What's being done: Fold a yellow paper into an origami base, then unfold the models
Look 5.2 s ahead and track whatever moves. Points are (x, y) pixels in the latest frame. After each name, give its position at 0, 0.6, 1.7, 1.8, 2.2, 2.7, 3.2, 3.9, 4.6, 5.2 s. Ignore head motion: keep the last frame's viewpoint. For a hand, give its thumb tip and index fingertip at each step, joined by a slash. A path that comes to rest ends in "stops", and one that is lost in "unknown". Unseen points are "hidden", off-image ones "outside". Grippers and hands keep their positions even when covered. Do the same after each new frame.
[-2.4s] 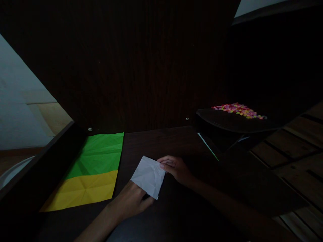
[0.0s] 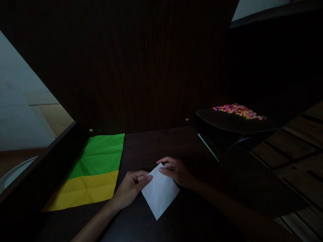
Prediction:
white folded paper: (160, 192) (161, 193) (156, 177) (156, 177) (155, 178) (151, 174) (150, 171) (153, 170) stops
left hand: (154, 177)/(155, 182) (155, 179)/(156, 185) (148, 169)/(150, 170) (148, 169)/(150, 170) (154, 179)/(153, 171) (150, 173)/(149, 168) (146, 168)/(139, 153) (147, 177)/(149, 162) (153, 191)/(160, 171) (153, 188)/(157, 169)
right hand: (160, 171)/(157, 163) (160, 167)/(161, 172) (159, 173)/(157, 166) (159, 174)/(157, 165) (158, 175)/(157, 164) (159, 170)/(156, 163) (163, 159)/(159, 166) (161, 169)/(157, 160) (160, 173)/(154, 164) (161, 181)/(154, 162)

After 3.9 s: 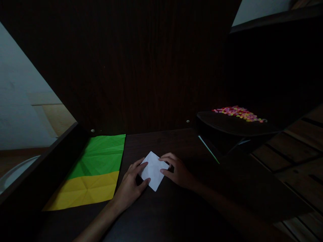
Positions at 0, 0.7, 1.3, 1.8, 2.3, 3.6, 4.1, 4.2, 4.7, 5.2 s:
left hand: (148, 178)/(150, 163) (154, 192)/(160, 172) (154, 189)/(157, 170) (152, 190)/(153, 166) (149, 186)/(153, 165) (143, 179)/(148, 159) (143, 178)/(148, 159) (142, 178)/(148, 159) (150, 188)/(152, 166) (152, 184)/(154, 166)
right hand: (162, 170)/(158, 161) (161, 174)/(155, 165) (162, 182)/(155, 162) (162, 186)/(155, 164) (161, 190)/(154, 165) (160, 188)/(154, 159) (160, 191)/(154, 162) (160, 190)/(154, 162) (162, 187)/(154, 163) (167, 177)/(158, 164)

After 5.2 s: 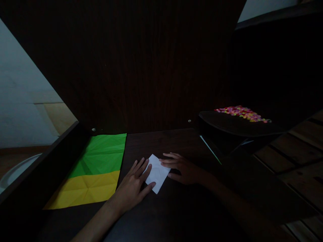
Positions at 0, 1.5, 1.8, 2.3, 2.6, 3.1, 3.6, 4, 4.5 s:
left hand: (153, 185)/(155, 166) (158, 197)/(164, 175) (158, 196)/(165, 181) (158, 189)/(162, 181) (152, 178)/(155, 176) (148, 174)/(148, 161) (148, 174)/(149, 161) (149, 175)/(155, 170) (149, 175)/(155, 168)
right hand: (169, 177)/(159, 165) (163, 169)/(162, 165) (164, 169)/(162, 168) (163, 171)/(162, 170) (163, 176)/(165, 177) (162, 178)/(163, 178) (162, 178)/(164, 178) (162, 178)/(158, 170) (163, 177)/(156, 164)

